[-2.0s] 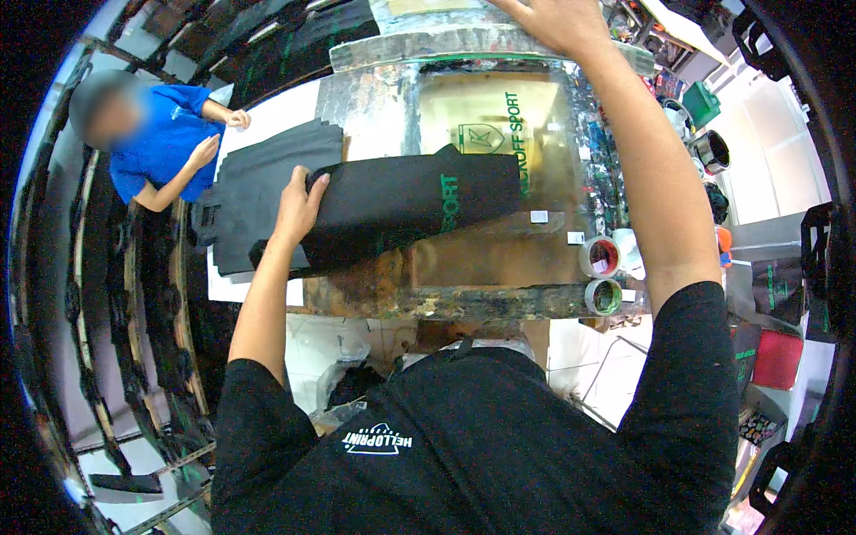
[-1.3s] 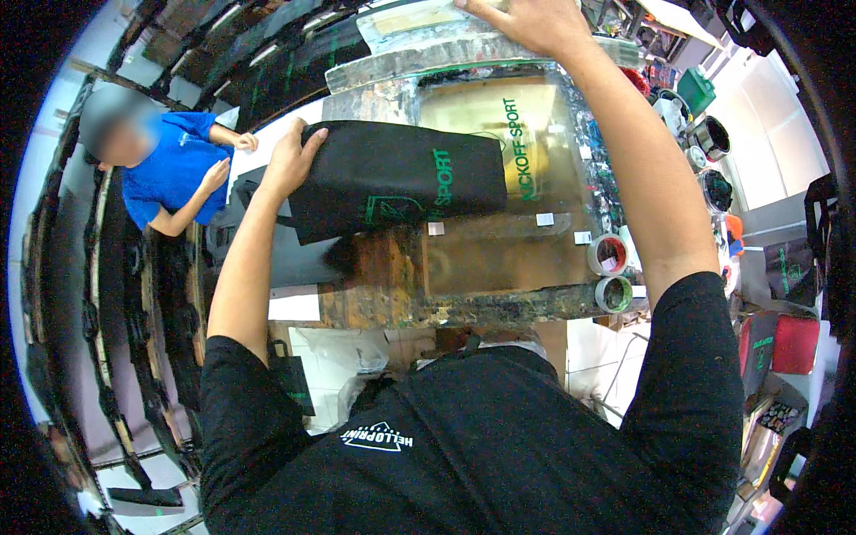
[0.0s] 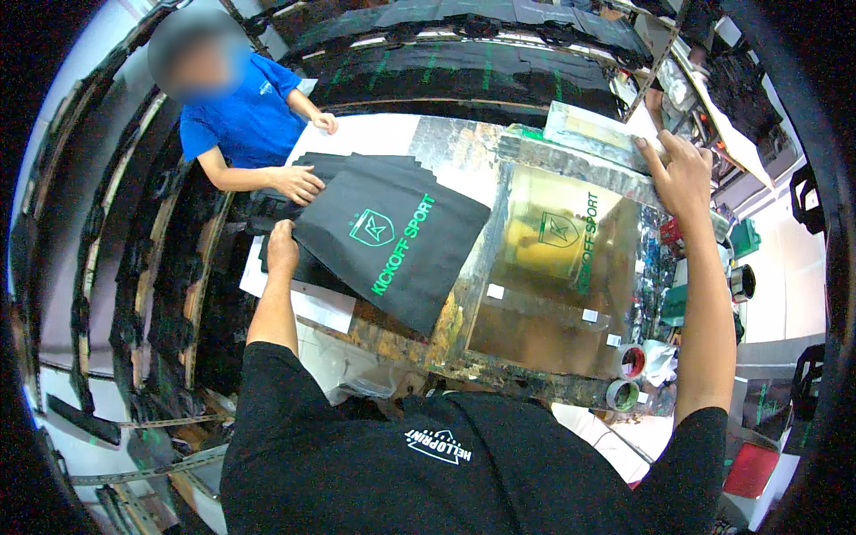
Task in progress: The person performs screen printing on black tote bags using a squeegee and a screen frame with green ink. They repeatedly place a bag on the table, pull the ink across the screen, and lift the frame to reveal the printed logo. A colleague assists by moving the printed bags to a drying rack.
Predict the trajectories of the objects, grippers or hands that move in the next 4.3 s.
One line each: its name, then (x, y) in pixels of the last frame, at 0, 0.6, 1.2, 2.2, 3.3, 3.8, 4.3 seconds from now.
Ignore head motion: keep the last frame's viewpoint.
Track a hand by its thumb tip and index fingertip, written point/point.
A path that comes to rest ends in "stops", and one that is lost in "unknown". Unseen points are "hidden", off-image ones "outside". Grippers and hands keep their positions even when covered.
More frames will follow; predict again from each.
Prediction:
wooden screen printing frame: (582, 160) (588, 164) (599, 163) (609, 164) (615, 166) stops
wooden squeegee: (602, 136) (606, 136) (606, 140) (608, 128) (604, 127) (607, 125) (612, 121)
black tote bag: (388, 238) (399, 80) stops
black tote bag: hidden hidden (348, 226) (346, 216) (458, 236) (545, 236) (554, 230)
left hand: (286, 234)/(292, 226) (395, 325)/(388, 322) (410, 287)/(400, 270) (386, 279)/(380, 263) (491, 286)/(481, 259) (565, 279)/(564, 250) (553, 332)/(554, 292)
right hand: (639, 142)/(662, 150) (644, 145)/(663, 146) (639, 145)/(661, 159) (636, 132)/(658, 145) (624, 124)/(644, 136) (627, 122)/(647, 136) (632, 119)/(653, 133)

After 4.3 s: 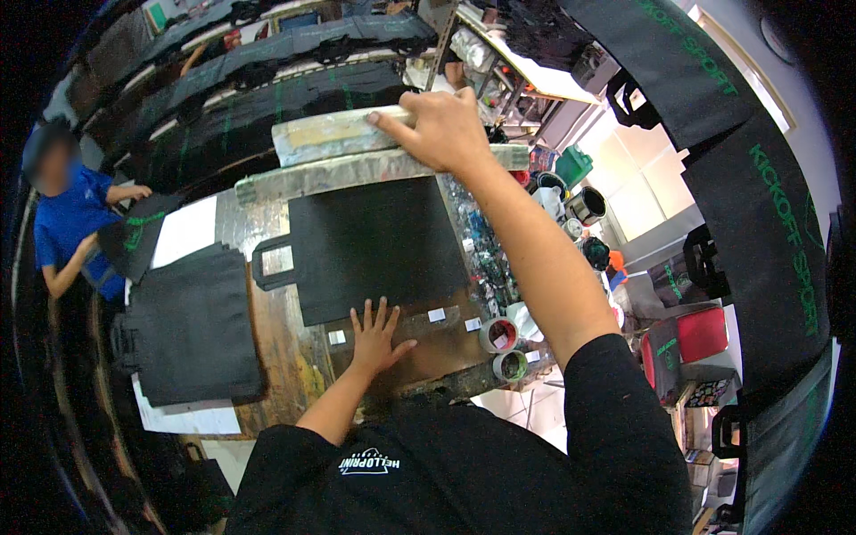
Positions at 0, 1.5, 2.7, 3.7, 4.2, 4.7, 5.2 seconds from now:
wooden screen printing frame: (374, 170) (379, 235) (378, 247) stops
wooden squeegee: (358, 132) (380, 284) (372, 275) (357, 178) (355, 180) (368, 245) (389, 319)
black tote bag: (374, 247) (275, 268) stops
left hand: (413, 343)/(395, 307) (280, 331)/(321, 318) unknown
right hand: (374, 122)/(411, 120) (404, 293)/(417, 266) (408, 282)/(399, 261) (383, 180)/(374, 164) (379, 178)/(374, 171) (397, 239)/(391, 232) (420, 317)/(413, 310)

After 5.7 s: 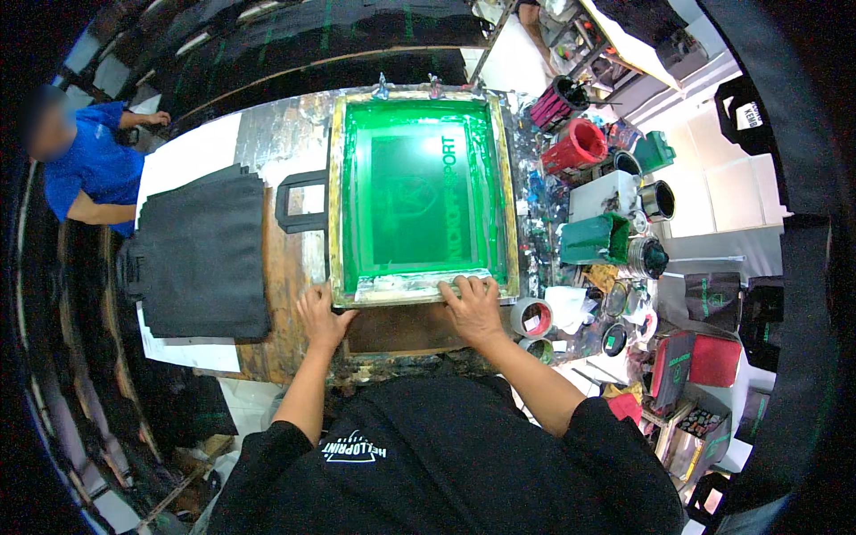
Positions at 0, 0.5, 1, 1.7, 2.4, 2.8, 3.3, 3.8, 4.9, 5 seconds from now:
wooden screen printing frame: (421, 198) (428, 184) (429, 137) (428, 110) (428, 132) (427, 141) (439, 138) (431, 137) (428, 111) (425, 144)
wooden squeegee: (421, 286) (412, 247) (409, 86) (413, 47) (421, 87) (420, 95) (425, 98) (416, 82) (411, 54) (410, 93)
black tote bag: (301, 202) (301, 202) (301, 202) (333, 209) (221, 208) (221, 208) (221, 208) (221, 208) hidden hidden
black tote bag: (201, 257) (201, 257) (201, 257) (201, 257) (188, 281) (193, 279) (270, 237) (377, 216) (302, 203) (302, 203)
left hand: (353, 312)/(324, 279) (335, 284)/(302, 253) (346, 255)/(313, 240) (225, 216)/(224, 218) (263, 309)/(235, 288) (247, 296)/(239, 281) (339, 259)/(332, 242) (430, 246)/(428, 216) (454, 279)/(436, 236) (378, 263)/(376, 205)
right hand: (448, 304)/(441, 284) (463, 262)/(461, 225) (443, 90)/(487, 69) (446, 50)/(496, 45) (462, 92)/(503, 77) (463, 104)/(503, 92) (467, 101)/(505, 87) (452, 90)/(496, 78) (451, 57)/(499, 53) (449, 105)/(494, 87)

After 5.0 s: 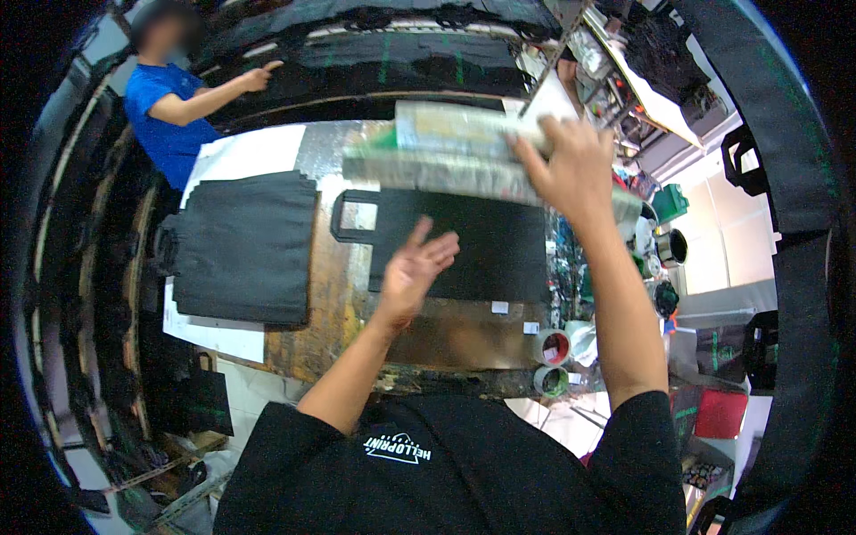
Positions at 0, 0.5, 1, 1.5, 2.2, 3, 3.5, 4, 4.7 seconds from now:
wooden screen printing frame: (484, 174) (462, 221) (465, 221) (466, 222) (466, 222) (466, 222) (466, 226) (482, 190) (489, 154)
wooden squeegee: (479, 130) (458, 269) (450, 203) (455, 150) (450, 197) (449, 296) (450, 296) (475, 144) (479, 93)
black tote bag: (461, 247) (461, 247) (461, 247) (461, 247) (461, 247) (461, 247) (461, 247) (461, 247) (465, 219)
left hand: (433, 267)/(432, 222) (360, 290)/(394, 292) (360, 302)/(384, 316) (375, 300)/(393, 347) (434, 203)/(418, 193) (425, 316)/(402, 277) (382, 321)/(363, 294) (386, 203)/(334, 172) (377, 245)/(372, 245)
right hand: (510, 143)/(543, 134) (493, 291)/(495, 256) (487, 214)/(481, 195) (475, 161)/(475, 134) (479, 202)/(474, 192) (483, 306)/(474, 287) (483, 310)/(477, 288) (502, 153)/(534, 133) (512, 98)/(548, 101)

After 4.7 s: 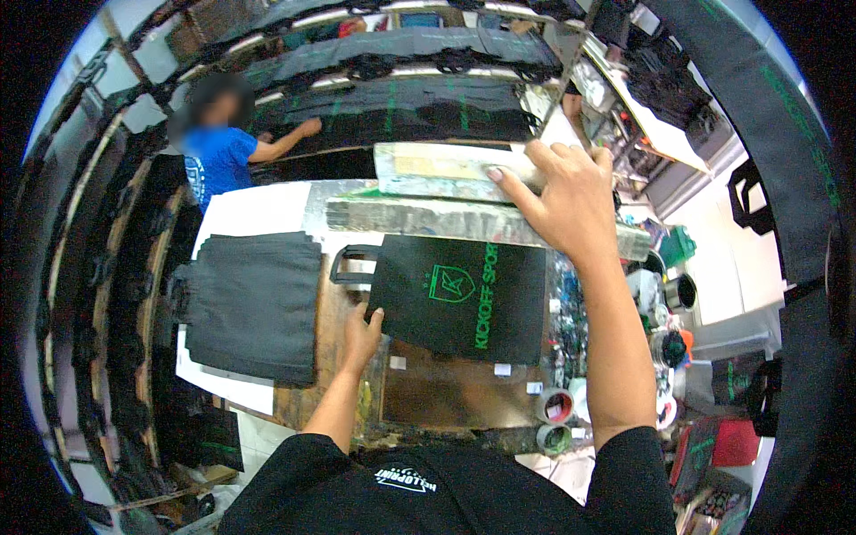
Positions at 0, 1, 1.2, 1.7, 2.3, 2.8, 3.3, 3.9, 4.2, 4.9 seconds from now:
wooden screen printing frame: (481, 223) (476, 240) (485, 239) (477, 237) (482, 227) (455, 229) (481, 233) (481, 234) (477, 249) (464, 285)
wooden squeegee: (461, 170) (464, 208) (471, 204) (462, 212) (466, 190) (460, 188) (462, 187) (458, 189) (453, 205) (450, 351)
black tote bag: (457, 294) (236, 320) (236, 320) (236, 320) (236, 320) (236, 320) hidden hidden hidden hidden
black tote bag: (251, 308) (229, 316) (232, 316) (240, 321) (378, 322) (431, 291) (459, 297) (462, 296) (359, 274) (359, 274)
left hand: (379, 310)/(374, 308) (314, 365)/(287, 341) (314, 360)/(290, 338) (294, 350)/(288, 338) (435, 361)/(421, 335) (470, 337)/(470, 309) (492, 343)/(493, 314) (485, 382)/(485, 349) (453, 340)/(436, 300) (370, 355)/(385, 362)
right hand: (495, 175)/(535, 170) (499, 217)/(532, 203) (509, 216)/(540, 200) (506, 221)/(537, 211) (506, 198)/(534, 179) (504, 194)/(539, 182) (491, 190)/(528, 177) (494, 190)/(528, 180) (484, 210)/(520, 195) (488, 367)/(486, 341)

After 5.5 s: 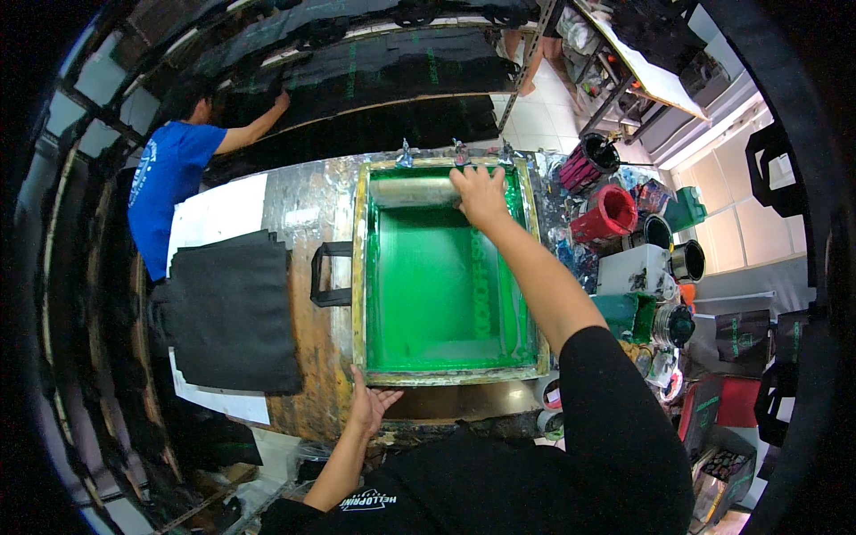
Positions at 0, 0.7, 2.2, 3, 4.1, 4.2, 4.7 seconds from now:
wooden screen printing frame: (448, 267) (448, 265) (447, 272) (462, 267) (471, 274) (462, 274) (448, 264)
wooden squeegee: (428, 193) (424, 184) (436, 355) (428, 207) (443, 217) (433, 217) (425, 204)
black tote bag: (332, 274) (332, 274) (332, 274) (453, 282) (259, 294) stops
left hand: (350, 365)/(367, 370) (410, 198)/(389, 176) (377, 376)/(358, 347) (390, 332)/(349, 309) (238, 331)/(229, 333) (262, 342)/(255, 340) (372, 393)/(357, 383)
right hand: (461, 202)/(455, 176) (455, 187)/(447, 174) (473, 365)/(464, 349) (474, 222)/(514, 185) (466, 221)/(514, 193) (467, 222)/(514, 194) (461, 213)/(510, 184)

